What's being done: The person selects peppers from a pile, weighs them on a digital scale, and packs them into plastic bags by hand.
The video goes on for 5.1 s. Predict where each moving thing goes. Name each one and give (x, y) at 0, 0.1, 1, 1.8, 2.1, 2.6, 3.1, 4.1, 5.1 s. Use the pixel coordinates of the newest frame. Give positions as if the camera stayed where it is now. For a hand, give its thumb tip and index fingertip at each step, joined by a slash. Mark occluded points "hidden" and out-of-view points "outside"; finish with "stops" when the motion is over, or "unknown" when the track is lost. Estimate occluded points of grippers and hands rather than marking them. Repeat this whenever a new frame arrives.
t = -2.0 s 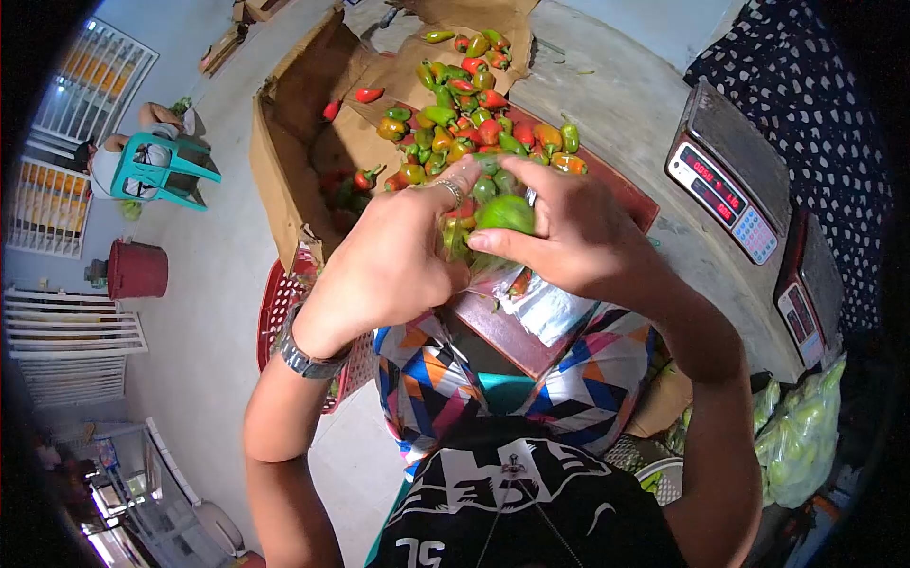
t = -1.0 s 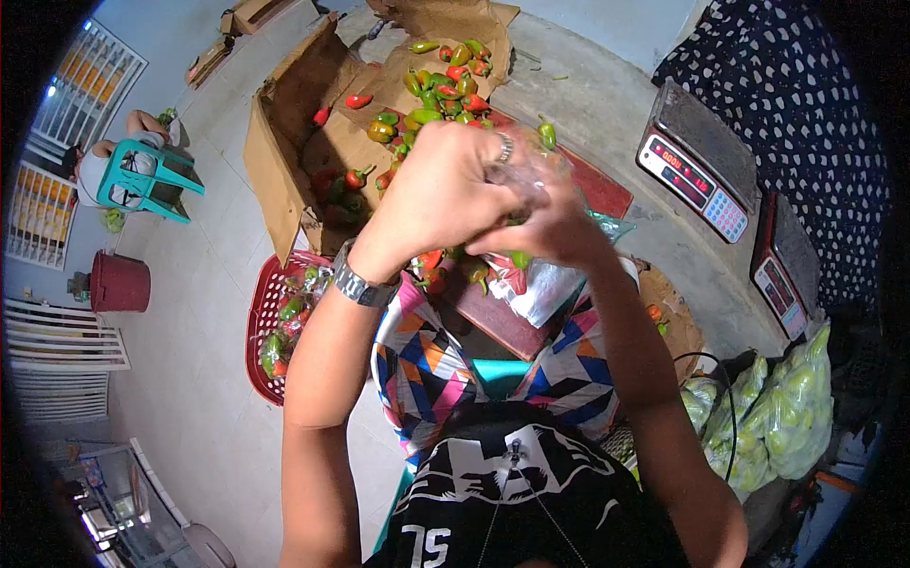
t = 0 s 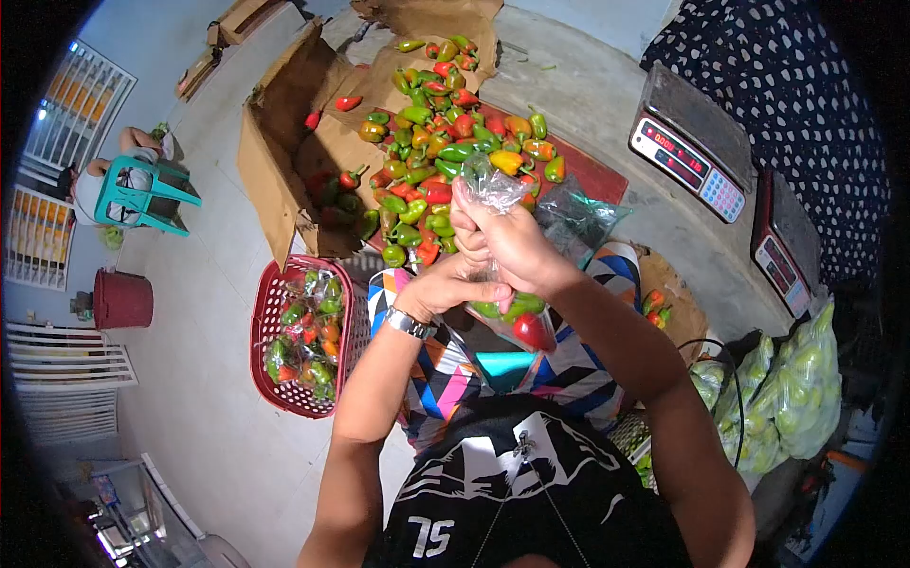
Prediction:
clear bag of red and green peppers: (512, 301) (508, 318) (451, 289) (501, 330) (472, 249) (484, 262) (508, 235) (535, 225) (502, 287)
left hand: (503, 288)/(516, 286) (496, 279)/(507, 288) (455, 281)/(451, 279) (487, 258)/(492, 274) (468, 203)/(466, 195) (492, 219)/(496, 214) (514, 202)/(518, 197) (506, 244)/(506, 238) (502, 268)/(505, 264)
right hand: (458, 186)/(469, 220) (482, 170)/(491, 209) (468, 252)/(474, 265) (502, 264)/(481, 273) (483, 218)/(486, 241) (520, 227)/(524, 253) (538, 214)/(529, 223) (526, 260)/(507, 273) (515, 277)/(509, 258)

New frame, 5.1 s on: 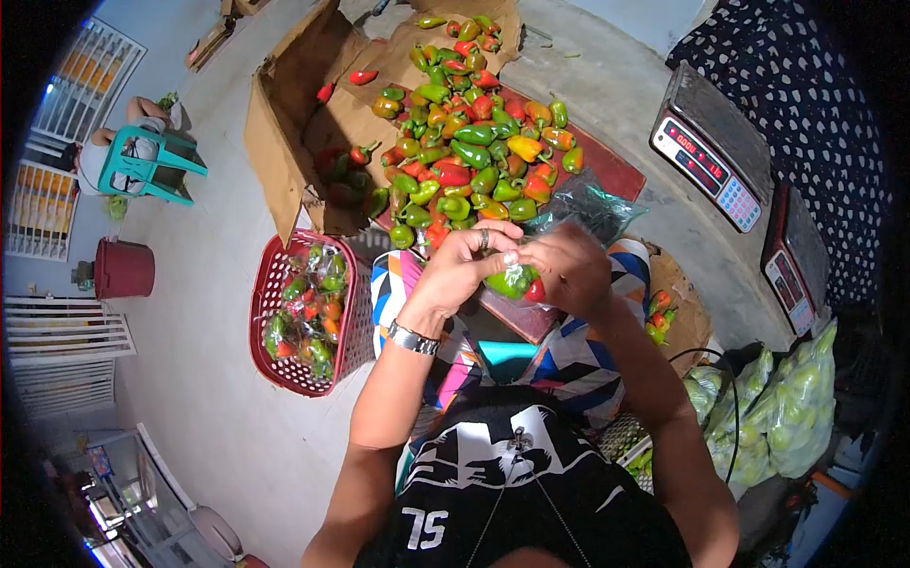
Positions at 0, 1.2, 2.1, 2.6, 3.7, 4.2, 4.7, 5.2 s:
clear bag of red and green peppers: (515, 280) (519, 274) (525, 262) (529, 256) (522, 250) (527, 246) (512, 254) (511, 293)
left hand: (516, 260)/(519, 256) (504, 249)/(505, 244) (509, 255)/(510, 249) (513, 260)/(514, 255) (511, 243)/(514, 250) (513, 246)/(516, 253) (513, 249)/(517, 242) (514, 264)/(524, 267)
right hand: (529, 271)/(525, 250) (522, 261)/(529, 254) (520, 262)/(526, 248) (523, 260)/(529, 251) (526, 246)/(534, 236) (521, 259)/(537, 249) (522, 262)/(527, 247) (528, 263)/(537, 258)

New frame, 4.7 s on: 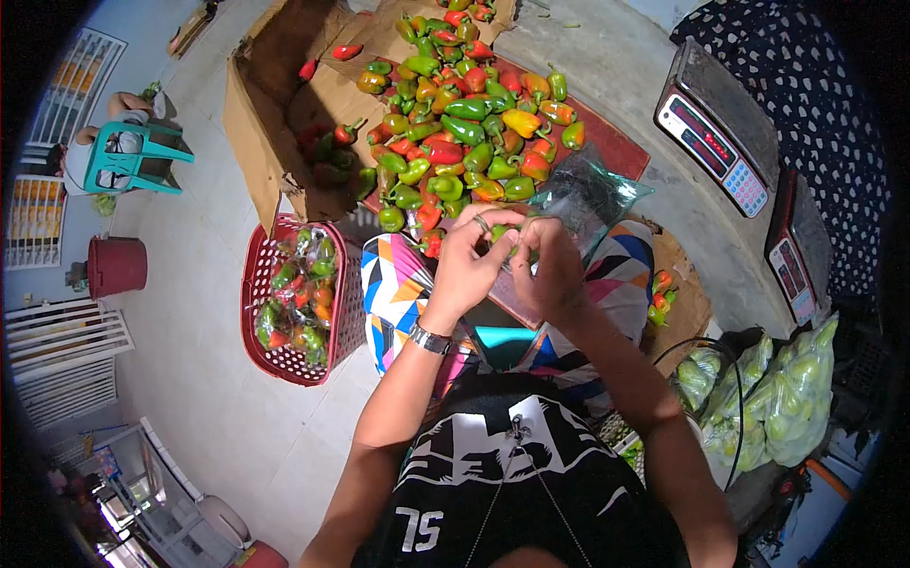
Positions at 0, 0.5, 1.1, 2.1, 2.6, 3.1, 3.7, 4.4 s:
clear bag of red and green peppers: (509, 241) (509, 292) (498, 294) (331, 275) (301, 245) (287, 241) stops
left hand: (510, 236)/(515, 228) (511, 258)/(523, 260) (512, 269)/(517, 263) (285, 273)/(292, 262) (284, 257)/(284, 256) (377, 273)/(362, 267) (375, 267)/(364, 265) (386, 274)/(370, 260)
right hand: (520, 249)/(526, 235) (528, 258)/(538, 256) (521, 266)/(529, 253) (630, 199)/(625, 211) (718, 227)/(709, 229) (729, 218)/(750, 203) (733, 218)/(749, 208) (550, 111)/(554, 100)

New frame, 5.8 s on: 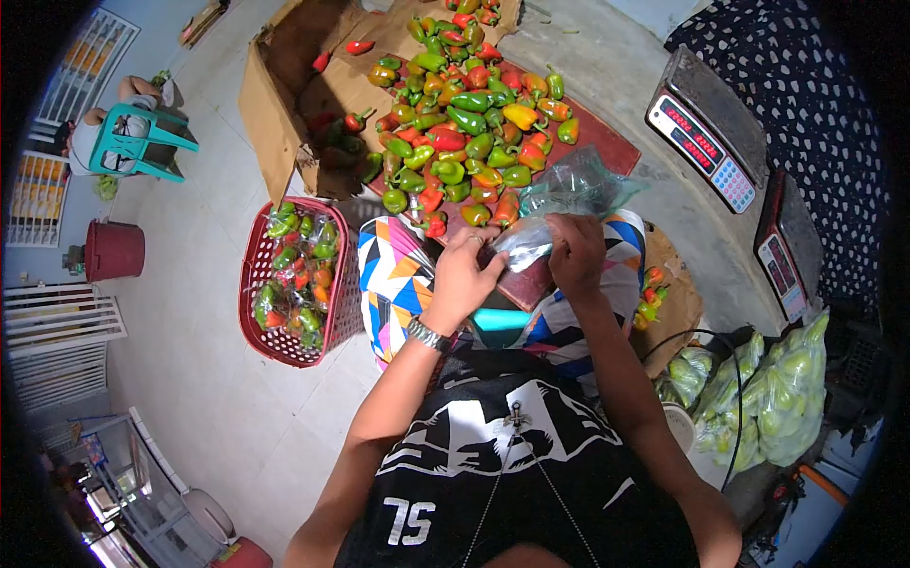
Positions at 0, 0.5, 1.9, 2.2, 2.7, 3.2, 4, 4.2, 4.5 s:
empty clear plastic bag: (523, 241) (519, 231) (428, 137) (492, 223) (494, 230) (522, 206) (506, 227) (506, 225) (474, 223)
clear plastic bag sheet: (532, 239) (528, 234) (491, 221) (557, 229) (555, 219) (608, 211) (618, 262) (604, 249) (545, 217)
left hand: (503, 256)/(496, 232) (500, 190)/(498, 187) (395, 63)/(379, 78) (429, 198)/(425, 208) (438, 222)/(428, 228) (454, 215)/(438, 212) (523, 239)/(523, 237) (467, 213)/(463, 216) (408, 200)/(410, 207)
right hand: (558, 227)/(554, 219) (522, 252)/(553, 208) (536, 227)/(526, 228) (615, 207)/(616, 207) (624, 179)/(622, 188) (690, 202)/(677, 200) (689, 240)/(678, 241) (675, 234)/(663, 241) (634, 197)/(659, 184)

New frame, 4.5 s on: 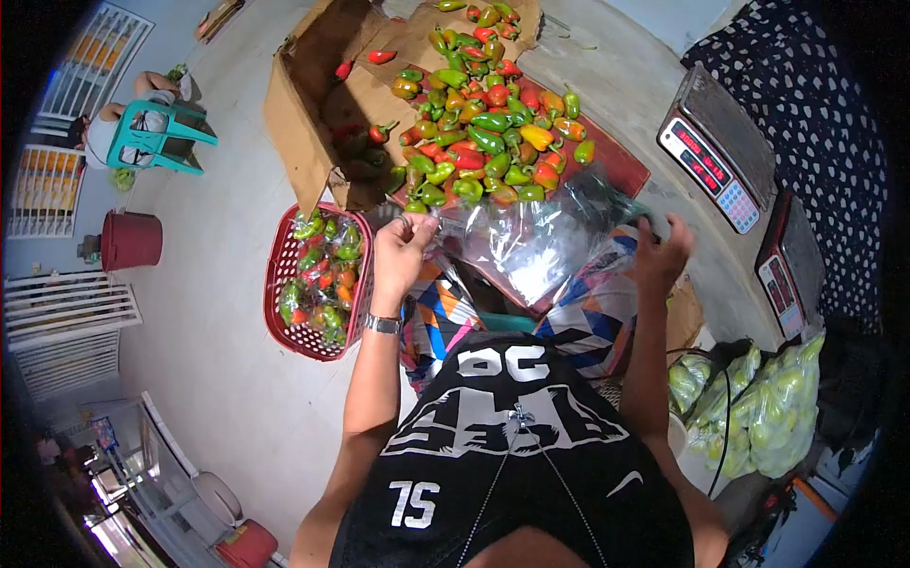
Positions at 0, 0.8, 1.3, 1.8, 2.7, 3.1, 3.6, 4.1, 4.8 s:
empty clear plastic bag: (491, 244) (490, 281) (496, 274) (498, 274) (490, 279) (485, 259) (496, 248) (480, 259) (438, 292)
clear plastic bag sheet: (555, 241) (515, 236) (505, 235) (504, 233) (512, 225) (509, 225) (532, 212) (529, 222) (531, 233)
left hand: (432, 223)/(434, 228) (470, 262)/(467, 262) (471, 269)/(467, 267) (472, 278)/(468, 266) (486, 269)/(485, 265) (445, 263)/(453, 257) (481, 230)/(469, 231) (446, 277)/(450, 235) (418, 321)/(406, 282)
right hand: (638, 224)/(662, 213) (506, 253)/(502, 248) (520, 245)/(515, 237) (512, 251)/(513, 248) (495, 260)/(504, 261) (529, 254)/(520, 241) (523, 271)/(512, 216) (536, 283)/(520, 265) (711, 227)/(737, 207)

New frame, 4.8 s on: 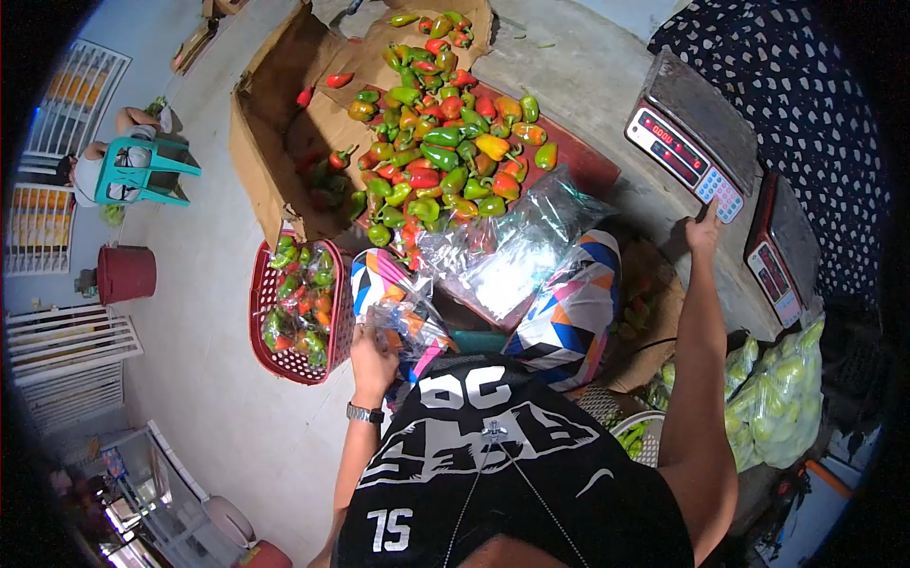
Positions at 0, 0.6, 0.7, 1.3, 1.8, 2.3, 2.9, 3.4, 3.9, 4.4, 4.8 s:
empty clear plastic bag: (401, 315) (400, 314) (400, 315) (397, 315) (384, 298) (380, 297) (380, 297) (380, 296) (383, 293) stops
orange pepper: (529, 133) (529, 133) (529, 133) (529, 133) (529, 133) (496, 122) (529, 133) stops
yellow and green pepper pair: (492, 146) (492, 146) (492, 146) (492, 146) (492, 146) (492, 146) (449, 138) (448, 128) (723, 102) (721, 106) (716, 109)
left hand: (384, 345)/(369, 307) (385, 339)/(379, 322) (385, 341)/(378, 320) (384, 342)/(380, 318) (380, 318)/(352, 287) (374, 316)/(349, 288) (374, 315)/(354, 287) (374, 317)/(354, 290) (377, 315)/(361, 282) stops
right hand: (691, 219)/(718, 195) (695, 222)/(722, 206) (694, 224)/(720, 208) (699, 214)/(718, 193) (573, 164)/(578, 150) (495, 121)/(480, 108) (438, 171)/(430, 111) (432, 154)/(434, 108) (699, 102)/(732, 109) (701, 106)/(736, 104) (713, 97)/(730, 104)

